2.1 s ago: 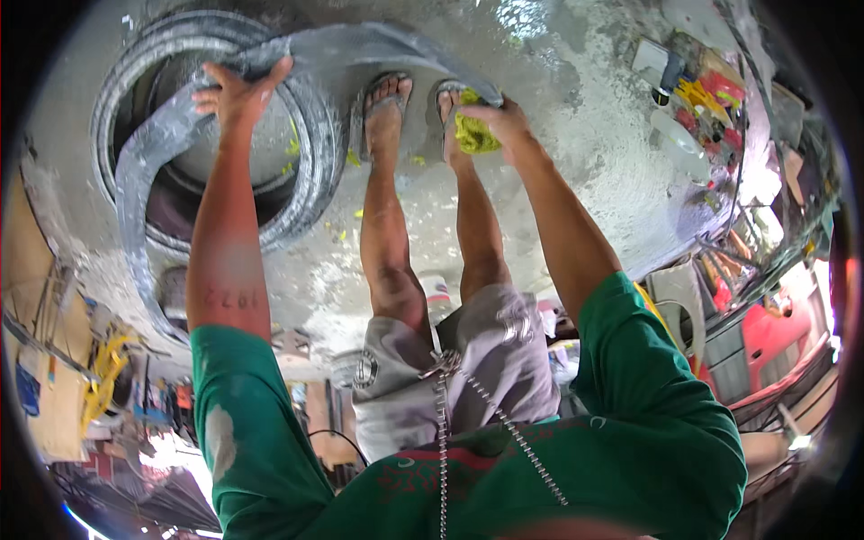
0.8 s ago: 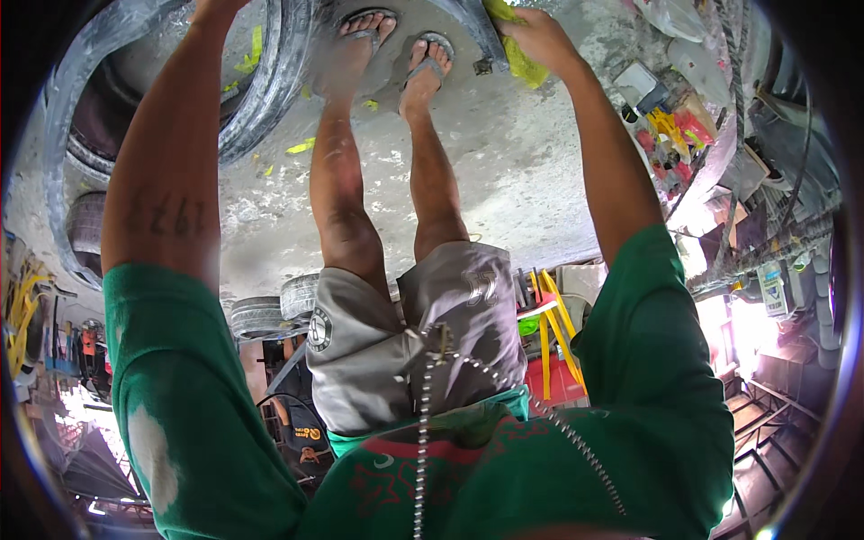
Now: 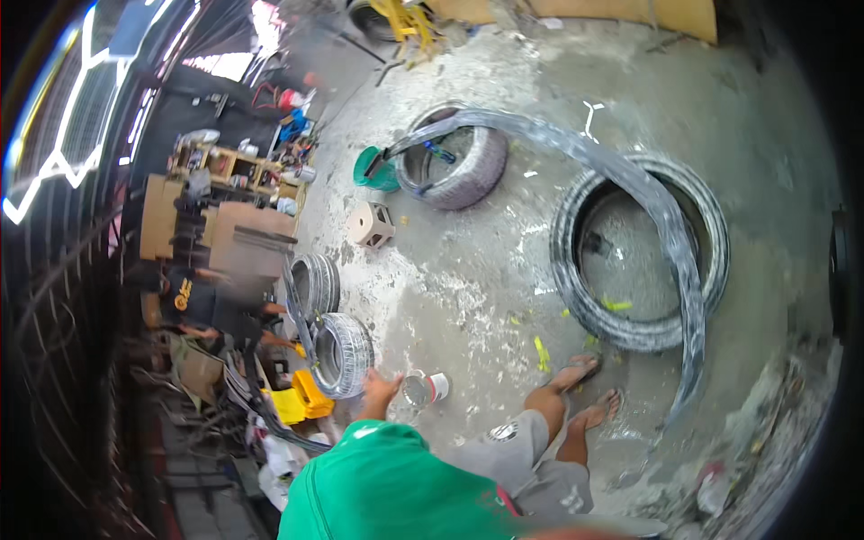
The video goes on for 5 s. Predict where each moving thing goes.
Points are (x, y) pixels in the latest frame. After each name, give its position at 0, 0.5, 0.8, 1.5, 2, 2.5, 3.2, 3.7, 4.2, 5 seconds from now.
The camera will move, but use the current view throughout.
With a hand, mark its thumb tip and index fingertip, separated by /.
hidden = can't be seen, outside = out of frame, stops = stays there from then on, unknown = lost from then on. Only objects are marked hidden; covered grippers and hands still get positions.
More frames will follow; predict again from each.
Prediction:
yellow cloth: (568, 395) (491, 359) (373, 363) (356, 379) (319, 282) (398, 177) (453, 168) (449, 173) (449, 173) hidden
flat metal knife: hidden hidden hidden hidden hidden (437, 323) (419, 403) (551, 471) (680, 432) (658, 446)
left hand: (405, 377)/(371, 366) (451, 367)/(458, 364) (378, 356)/(385, 359) (365, 381)/(364, 389) (321, 290)/(324, 295) (399, 174)/(405, 173) (440, 176)/(446, 150) (491, 254)/(501, 241) (627, 411)/(638, 400) (645, 417)/(652, 417)
right hand: (583, 347)/(582, 343) (489, 373)/(499, 365) (398, 390)/(400, 372) (398, 148)/(398, 142) (410, 141)/(411, 142) (429, 330)/(430, 332) (412, 404)/(412, 406) (539, 483)/(539, 482) (680, 444)/(682, 444) (656, 450)/(673, 445)

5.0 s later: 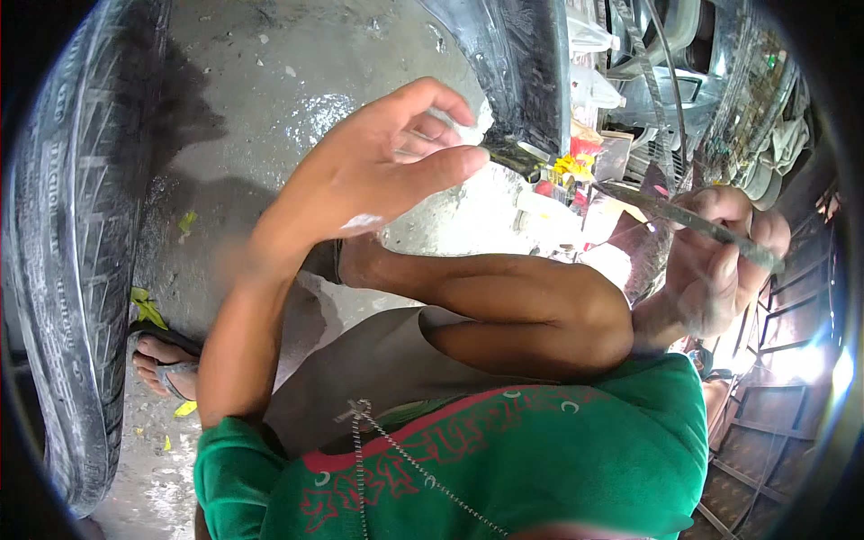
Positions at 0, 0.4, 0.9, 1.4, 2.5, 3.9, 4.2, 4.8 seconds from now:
flat metal knife: (686, 219) (528, 329) (524, 301) (528, 291) (614, 197) (594, 212) (604, 209) (572, 211)
left hand: (471, 164)/(463, 129) (495, 165)/(509, 147) (493, 166)/(522, 144) (500, 163)/(526, 146) (503, 176)/(524, 138) stops
right hand: (730, 268)/(764, 214) (530, 375)/(534, 364) (502, 315)/(508, 320) (503, 301)/(512, 308) (636, 232)/(653, 197) (573, 253)/(594, 239) (616, 238)/(637, 209) (561, 229)/(573, 197)

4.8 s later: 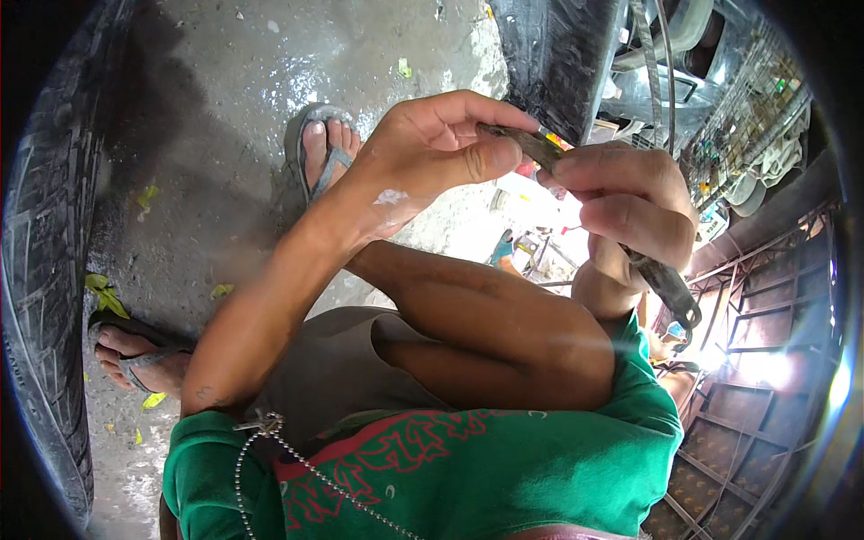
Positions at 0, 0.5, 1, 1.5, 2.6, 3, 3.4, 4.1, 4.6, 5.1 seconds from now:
flat metal knife: (605, 219) (626, 226) (626, 249) (556, 234) (556, 230) (740, 199) (698, 159) (591, 222) (582, 217) (625, 173)
left hand: (521, 157)/(536, 121) (527, 165)/(539, 114) (530, 173)/(546, 127) (512, 165)/(535, 129) (526, 175)/(550, 118) (492, 134)/(503, 119) (472, 119)/(467, 113) (480, 170)/(502, 112) (513, 176)/(527, 138) (511, 177)/(516, 114)
right hand: (593, 238)/(605, 203) (623, 260)/(640, 225) (588, 248)/(602, 218) (534, 259)/(554, 248) (535, 222)/(544, 209) (763, 300)/(788, 279) (735, 219)/(746, 188) (542, 234)/(602, 252) (535, 228)/(579, 219) (647, 238)/(697, 219)

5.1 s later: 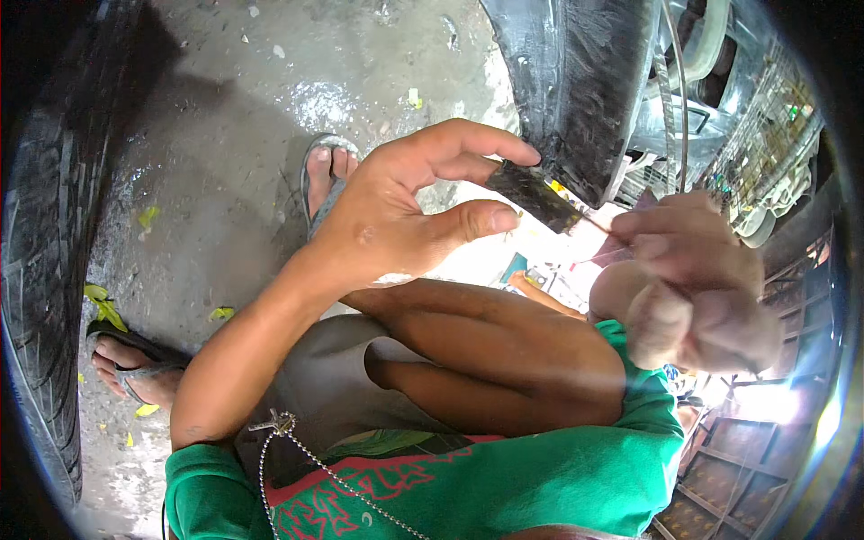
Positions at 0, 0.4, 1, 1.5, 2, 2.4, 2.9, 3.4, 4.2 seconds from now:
flat metal knife: (628, 246) (638, 275) (683, 236) (673, 217) (612, 238) (607, 272) (654, 231) (645, 233) (656, 264)
left hand: (509, 231)/(519, 161) (512, 230)/(514, 161) (502, 225)/(505, 163) (492, 194)/(523, 170) (490, 186)/(530, 161) (504, 185)/(508, 135) (484, 184)/(515, 163) (479, 181)/(518, 160) (477, 195)/(489, 134)
right hand: (645, 319)/(704, 303) (583, 296)/(648, 326) (637, 233)/(730, 213) (651, 195)/(720, 197) (632, 250)/(663, 266) (606, 284)/(651, 310) (645, 223)/(701, 219) (645, 208)/(686, 229) (631, 288)/(716, 274)

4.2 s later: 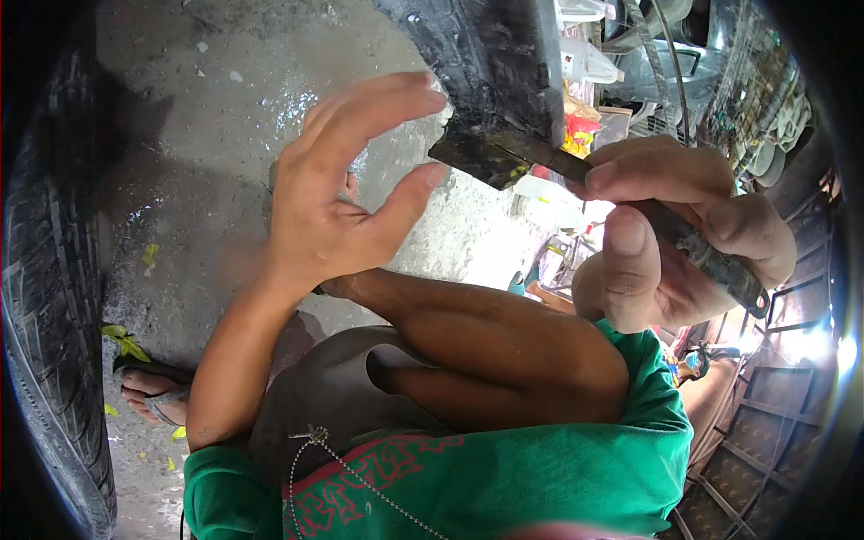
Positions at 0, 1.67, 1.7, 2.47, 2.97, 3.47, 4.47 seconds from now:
flat metal knife: (635, 205) (653, 183) (666, 193) (649, 144) (571, 73) (403, 95) (433, 170)
left hand: (437, 168)/(429, 103) (451, 193)/(455, 129) (450, 201)/(453, 134) (490, 221)/(467, 139) (485, 208)/(443, 104) (365, 118)/(373, 89) (418, 143)/(380, 198)
right hand: (611, 239)/(714, 205) (678, 226)/(739, 196) (675, 234)/(735, 206) (758, 215)/(750, 111) unknown

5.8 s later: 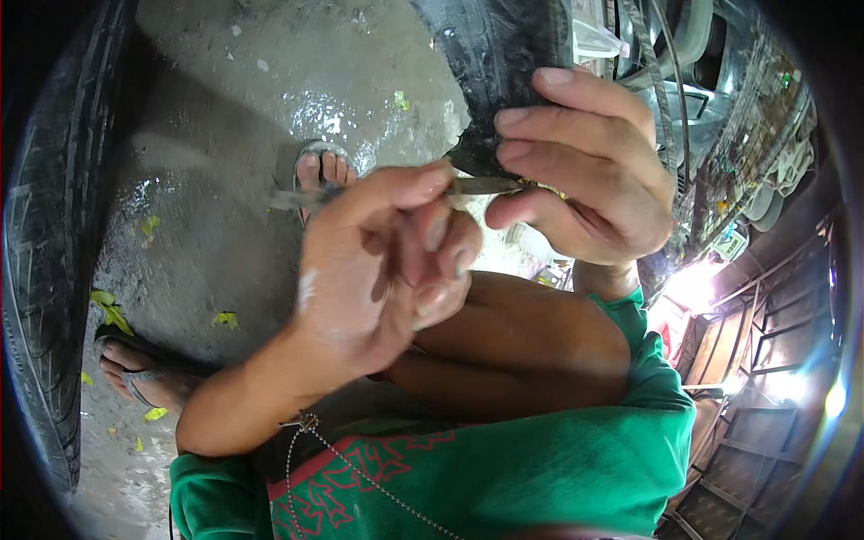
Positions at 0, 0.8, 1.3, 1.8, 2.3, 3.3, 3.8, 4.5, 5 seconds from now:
flat metal knife: (412, 192) (643, 62) (619, 221) (625, 235) (632, 235) (638, 223) (582, 260) (633, 208) (627, 213)
left hand: (405, 160)/(418, 219) (519, 114)/(482, 96) (443, 224)/(428, 154) (504, 208)/(507, 181) (511, 206)/(509, 178) (504, 213)/(504, 183) (500, 202)/(510, 160) (475, 205)/(467, 162) (500, 197)/(517, 167)
right hand: (489, 215)/(521, 150) (734, 185)/(751, 88) (637, 256)/(712, 199) (665, 282)/(709, 222) (662, 292)/(699, 230) (660, 267)/(714, 216) (563, 293)/(614, 296) (614, 249)/(695, 208) (594, 258)/(677, 240)

